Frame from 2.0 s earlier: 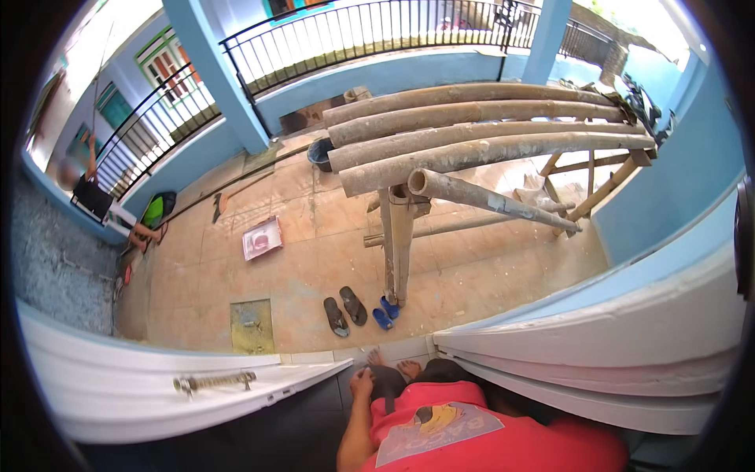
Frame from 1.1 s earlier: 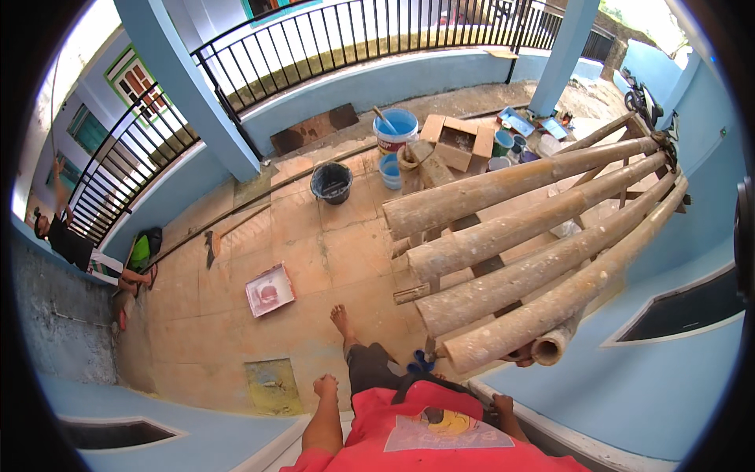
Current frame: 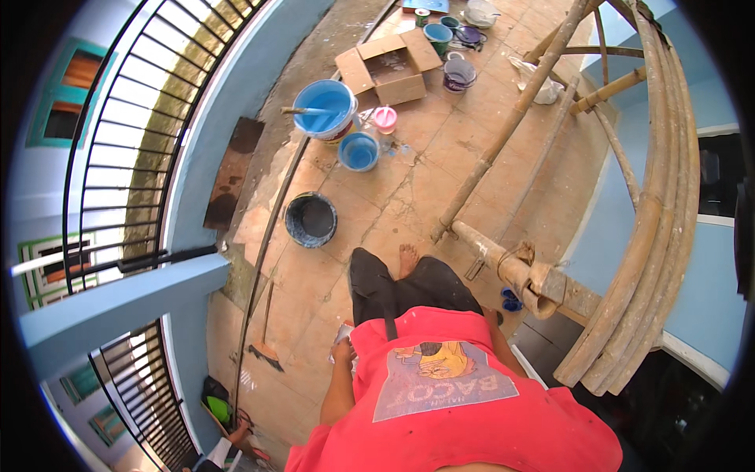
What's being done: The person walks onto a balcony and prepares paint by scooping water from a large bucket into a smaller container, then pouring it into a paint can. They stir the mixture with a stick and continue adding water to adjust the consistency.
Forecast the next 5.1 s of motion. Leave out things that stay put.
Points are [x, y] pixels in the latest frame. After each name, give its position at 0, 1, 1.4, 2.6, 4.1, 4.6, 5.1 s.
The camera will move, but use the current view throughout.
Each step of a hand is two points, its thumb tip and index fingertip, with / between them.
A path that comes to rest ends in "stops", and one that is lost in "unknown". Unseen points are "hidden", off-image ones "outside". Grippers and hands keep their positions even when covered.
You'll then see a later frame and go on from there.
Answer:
blue plastic scoop with handle: [449, 24] [449, 24] [446, 22] [377, 33] [295, 110] [293, 110] [290, 107]
bamboo stirring stick: [307, 111] [307, 111] [307, 111] [307, 111] [297, 114] [335, 96] [313, 106]
left hand: [347, 335]/[349, 337] [350, 176]/[348, 184] [406, 155]/[401, 168] [422, 173]/[411, 180] [340, 123]/[343, 126] [337, 131]/[341, 135] [330, 132]/[336, 134]
right hand: [480, 307]/[480, 310] [476, 97]/[479, 102] [466, 47]/[475, 44] [418, 59]/[423, 59] [289, 108]/[278, 98] [330, 100]/[323, 99] [310, 107]/[305, 105]

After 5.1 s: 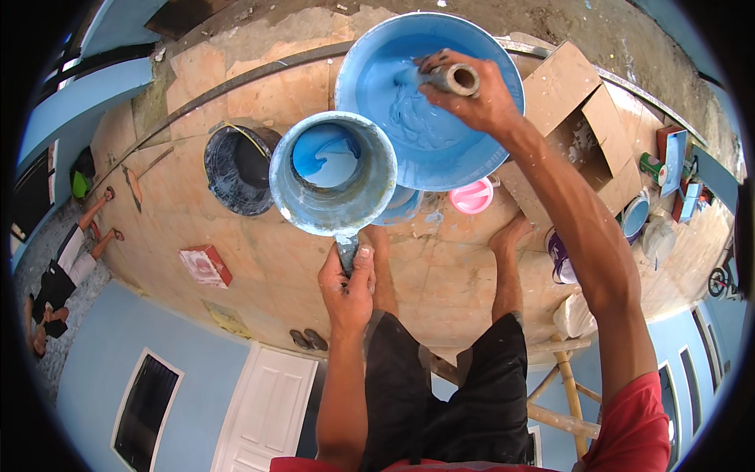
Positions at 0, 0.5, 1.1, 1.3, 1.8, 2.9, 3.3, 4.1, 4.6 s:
blue plastic scoop with handle: [334, 173] [331, 186] [331, 189] [329, 187] [323, 186] [323, 198] [331, 190] [404, 72] [412, 71]
bamboo stirring stick: [441, 78] [467, 161] [489, 149] [442, 137] [482, 164] [464, 78] [430, 138] [472, 180] [472, 199]
left hand: [364, 244]/[367, 252] [358, 253]/[362, 259] [359, 257]/[362, 267] [357, 256]/[360, 260] [353, 256]/[356, 263] [350, 265]/[352, 271] [355, 259]/[358, 269] [403, 153]/[384, 151] [409, 118]/[399, 121]
right hand: [427, 96]/[428, 74] [446, 165]/[450, 146] [474, 156]/[477, 141] [425, 144]/[430, 129] [464, 163]/[468, 149] [448, 90]/[452, 73] [415, 140]/[420, 126] [466, 194]/[477, 183] [455, 217]/[466, 203]

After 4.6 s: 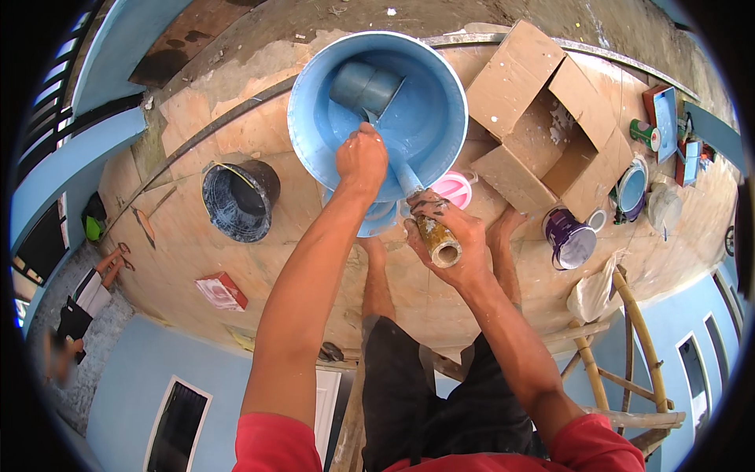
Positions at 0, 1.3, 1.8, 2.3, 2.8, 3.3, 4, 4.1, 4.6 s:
blue plastic scoop with handle: [367, 90] [376, 105] [323, 158] [295, 156] [303, 160] [309, 162] [316, 171] stops
bamboo stirring stick: [422, 209] [449, 212] [448, 177] [419, 154] stops
left hand: [372, 136]/[364, 140] [368, 164]/[358, 179] [328, 221]/[324, 234] [301, 227]/[297, 236] [312, 229]/[303, 242] [318, 228]/[314, 245] [329, 235]/[320, 250] [329, 237]/[320, 251] [332, 239]/[324, 256]
right hand: [412, 227]/[418, 213] [438, 231]/[453, 213] [440, 200]/[458, 180] [437, 242]/[454, 211] [487, 303]/[495, 291] [489, 304]/[499, 298] [490, 296]/[502, 285] [489, 301]/[498, 289] [490, 302]/[500, 293]

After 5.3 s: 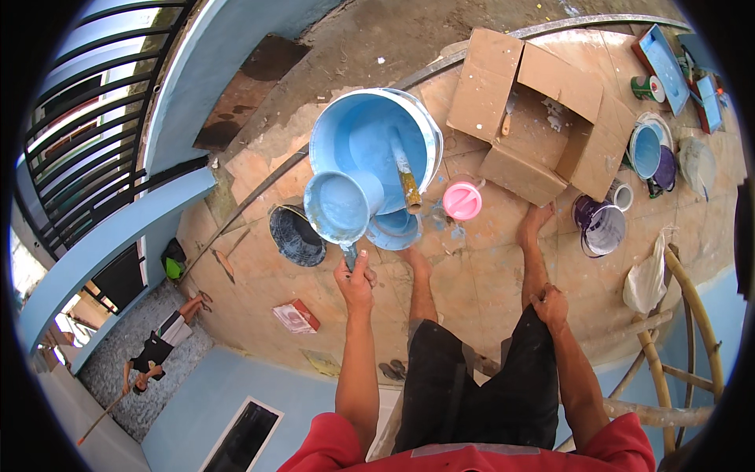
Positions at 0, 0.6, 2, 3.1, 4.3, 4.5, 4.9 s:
blue plastic scoop with handle: [341, 206] [339, 204] [340, 246] [386, 219] stops
left hand: [362, 250]/[360, 264] [358, 248]/[357, 264] [368, 287]/[368, 298] [410, 243]/[409, 248] [410, 350]/[406, 352] [430, 338]/[428, 337] [415, 281]/[416, 278]
right hand: [532, 298]/[543, 295] [532, 295]/[543, 295] [537, 291]/[546, 294] [546, 292]/[557, 291] [581, 292]/[587, 291] [595, 326]/[598, 326] [593, 347]/[591, 345]

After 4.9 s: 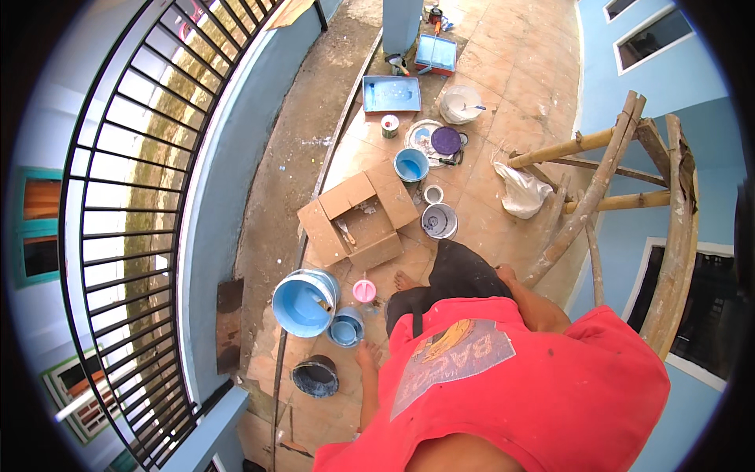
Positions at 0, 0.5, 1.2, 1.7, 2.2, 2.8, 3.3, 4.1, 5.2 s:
wide paintbrush with blue-stained handle: hidden hidden [433, 5] [433, 5] [433, 5] [425, 11] [469, 4] outside [446, 22]
left hand: [359, 339]/[366, 339] [358, 263]/[361, 269] [440, 107]/[436, 117] [452, 32]/[447, 39] [506, 77]/[509, 84] [547, 36]/[552, 42] [565, 32]/[570, 38] [561, 74]/[562, 79] [557, 87]/[557, 90]
right hand: [486, 270]/[491, 270] [515, 218]/[517, 222] [525, 114]/[525, 120] [549, 62]/[548, 66] [498, 18]/[500, 21] [435, 14]/[433, 15] [479, 11]/[481, 11] [480, 17]/[485, 17] [449, 27]/[452, 27]

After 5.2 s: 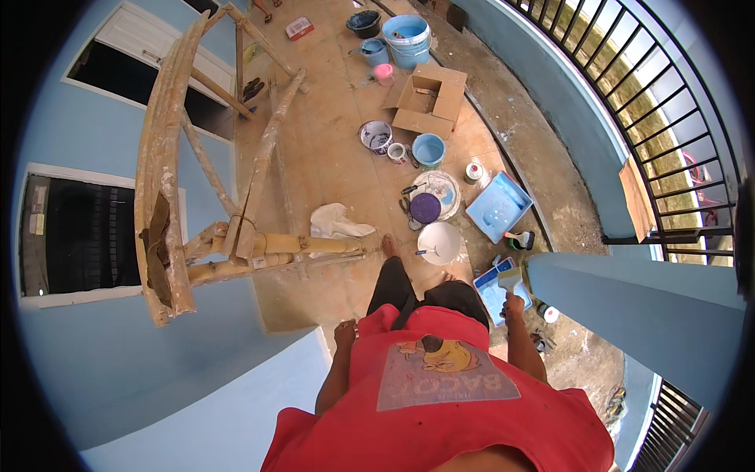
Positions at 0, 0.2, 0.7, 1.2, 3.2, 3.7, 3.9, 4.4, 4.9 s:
wide paintbrush with blue-stained handle: [510, 282] [493, 306] [474, 239] [450, 170] [318, 154] [323, 158] [329, 156] [336, 172] [397, 204]
left hand: [351, 321]/[350, 324] [347, 268]/[348, 273] [341, 179]/[345, 184] [316, 155]/[320, 161] [315, 59]/[313, 63] [318, 45]/[317, 50] [312, 54]/[309, 58] [381, 68]/[380, 70] [360, 119]/[364, 117]
right hand: [503, 293]/[502, 299] [493, 312]/[492, 316] [471, 261]/[478, 266] [442, 186]/[449, 195] [311, 160]/[310, 164] [316, 165]/[315, 167] [320, 163]/[317, 163] [325, 167]/[324, 164] [384, 206]/[380, 200]

